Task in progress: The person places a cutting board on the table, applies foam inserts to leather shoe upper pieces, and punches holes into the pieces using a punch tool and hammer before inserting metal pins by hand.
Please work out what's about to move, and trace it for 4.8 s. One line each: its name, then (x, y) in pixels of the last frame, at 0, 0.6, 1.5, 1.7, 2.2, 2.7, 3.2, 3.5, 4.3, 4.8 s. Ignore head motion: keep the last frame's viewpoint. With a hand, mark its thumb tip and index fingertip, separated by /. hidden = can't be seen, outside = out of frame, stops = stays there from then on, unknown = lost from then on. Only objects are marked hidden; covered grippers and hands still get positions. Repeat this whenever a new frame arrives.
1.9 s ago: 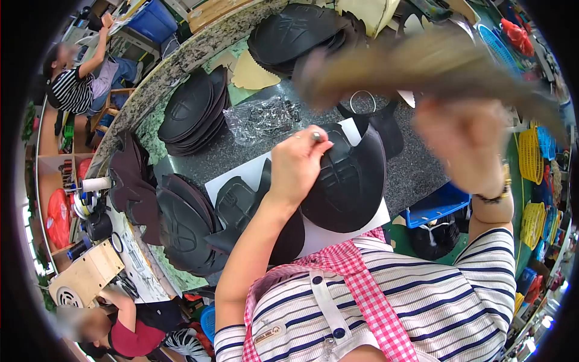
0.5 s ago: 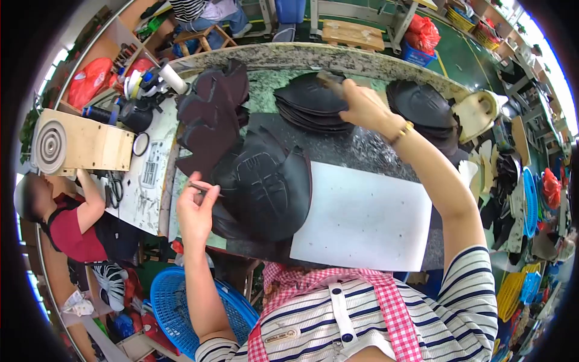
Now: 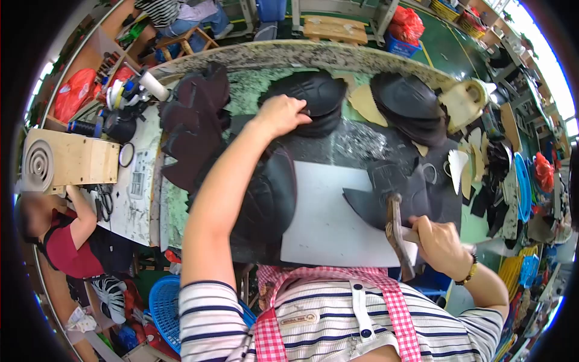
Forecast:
claw hammer with wooden handle: (405, 234) (377, 211) (422, 164) (393, 169) (409, 172) (431, 190) (452, 173) (444, 175) (346, 166) (317, 90)
metal hole punch: (306, 111) (294, 201) (312, 197) (310, 190) (311, 192) (378, 172) (385, 173) (359, 173) (195, 179) (289, 108)
black leather shoe upper: (391, 193) (397, 221) (397, 221) (397, 221) (397, 221) (397, 221) (397, 221) (397, 221) (304, 185) (252, 189)
black leather shoe upper: (309, 92) (334, 230) (334, 230) (334, 230) (334, 230) (334, 230) (334, 230) (334, 230) (249, 224) hidden
left hand: (306, 120)/(302, 104) (293, 186)/(304, 194) (323, 199)/(323, 197) (322, 193)/(322, 193) (324, 193)/(321, 193) (388, 179)/(385, 176) (393, 180)/(391, 178) (397, 183)/(396, 179) (224, 178)/(214, 181) (280, 112)/(280, 108)
right hand: (416, 235)/(415, 219) (372, 226)/(372, 212) (398, 199)/(393, 167) (388, 188)/(384, 173) (403, 188)/(412, 183) (428, 204)/(433, 200) (447, 188)/(453, 188) (441, 193)/(447, 189) (314, 186)/(323, 164) (335, 103)/(335, 88)

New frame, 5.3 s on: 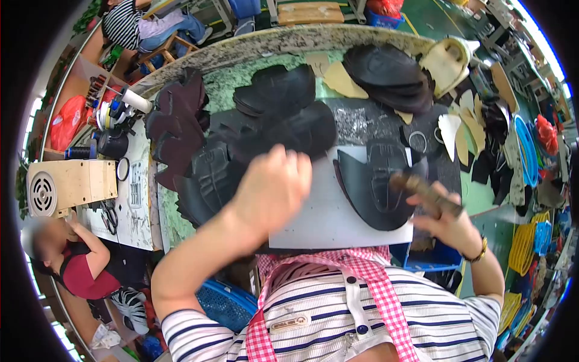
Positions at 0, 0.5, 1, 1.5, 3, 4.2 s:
claw hammer with wooden handle: (430, 196) (371, 188) (366, 182) (373, 158) (430, 154) (438, 183)
metal hole punch: (272, 126) (290, 162) (289, 174) (294, 174) (374, 137) (302, 176)
black leather shoe upper: (380, 184) (388, 171) (388, 171) (388, 171) (388, 171) (390, 188)
black leather shoe upper: (288, 134) (328, 212) (328, 212) (328, 212) (328, 212) (324, 209)
left hand: (296, 182)/(296, 174) (298, 169)/(307, 168) (303, 176)/(303, 172) (305, 174)/(304, 175) (385, 143)/(379, 144) (313, 181)/(306, 179)
right hand: (413, 220)/(415, 193) (368, 202)/(382, 195) (369, 196)/(373, 182) (372, 176)/(369, 158) (431, 167)/(431, 159) (418, 188)/(427, 176)

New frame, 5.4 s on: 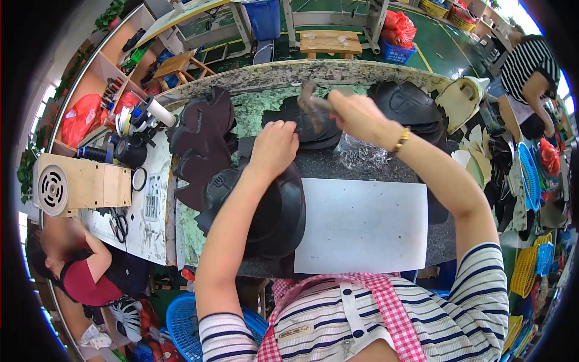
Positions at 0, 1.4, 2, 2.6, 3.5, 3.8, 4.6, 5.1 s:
claw hammer with wooden handle: (318, 104) (398, 231) (384, 181) (423, 195) (445, 202) (463, 173) (418, 225) (305, 136)
metal hole punch: hidden (304, 214) (308, 212) (345, 209) (377, 196) (386, 192) (327, 222) (205, 173)
black leather shoe upper: (308, 118) (387, 232) (389, 232) (389, 232) (389, 232) (389, 232) (357, 239) (241, 206)
black leather shoe upper: hidden (340, 243) (340, 243) (340, 243) (340, 243) (340, 243) (318, 271) hidden
left hand: (296, 137)/(292, 131) (317, 215)/(315, 214) (322, 214)/(319, 212) (355, 210)/(351, 212) (397, 201)/(398, 196) (396, 197)/(392, 197) (335, 229)/(329, 225) (214, 182)/(206, 177)
right hand: (339, 117)/(340, 106) (401, 245)/(401, 231) (385, 200)/(395, 198) (423, 209)/(429, 208) (439, 216)/(443, 203) (458, 189)/(462, 192) (399, 240)/(410, 228) (327, 143)/(324, 129)

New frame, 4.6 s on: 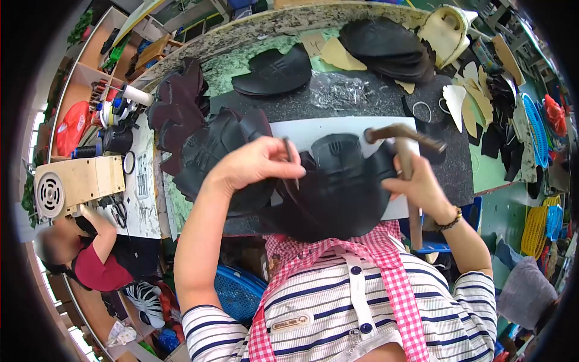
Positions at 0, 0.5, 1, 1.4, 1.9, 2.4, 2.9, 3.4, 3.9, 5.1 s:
claw hammer with wooden handle: (406, 163) (275, 83) (412, 198) (408, 137) (378, 169) (397, 130) (404, 98) (428, 138) (461, 103) (456, 140)
metal hole punch: (292, 163) (172, 137) (209, 139) (245, 142) (294, 148) (300, 152) (301, 149) (367, 102) (385, 108) hidden
black leather shoe upper: (342, 186) (214, 163) (210, 160) stops
black leather shoe upper: (274, 71) (268, 69) (393, 148) (401, 153) stops
black leather shoe upper: hidden hidden (275, 65) (327, 186) stops
left hand: (301, 170)/(295, 167) (183, 144)/(175, 141) (269, 88)/(270, 87) (322, 237)/(321, 230) (306, 152)/(306, 151) (313, 156)/(309, 155) (314, 153)/(312, 152) (377, 113)/(374, 113) (389, 119)/(386, 117) (294, 108)/(291, 99)
right hand: (385, 182)/(397, 167) (295, 86)/(288, 71) (423, 196)/(423, 182) (392, 158)/(385, 132) (374, 176)/(379, 169) (374, 148)/(367, 121) (382, 115)/(384, 102) (430, 146)/(439, 146) (463, 109)/(458, 92) (415, 110)/(415, 104)

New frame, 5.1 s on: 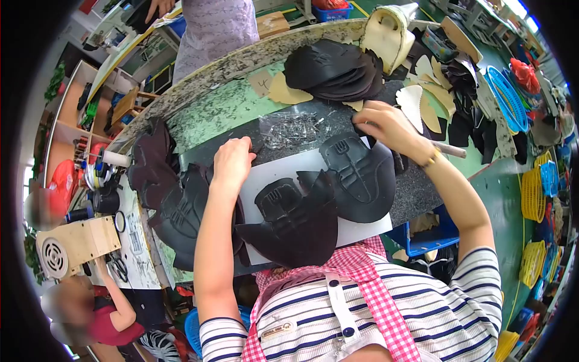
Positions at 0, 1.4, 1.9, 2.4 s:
left hand: (250, 154)/(246, 146) (281, 219)/(286, 215) (286, 212)/(290, 210) (273, 222)/(267, 209)
right hand: (363, 129)/(362, 123) (302, 217)/(286, 219) (295, 214)/(291, 212) (293, 215)/(291, 197)

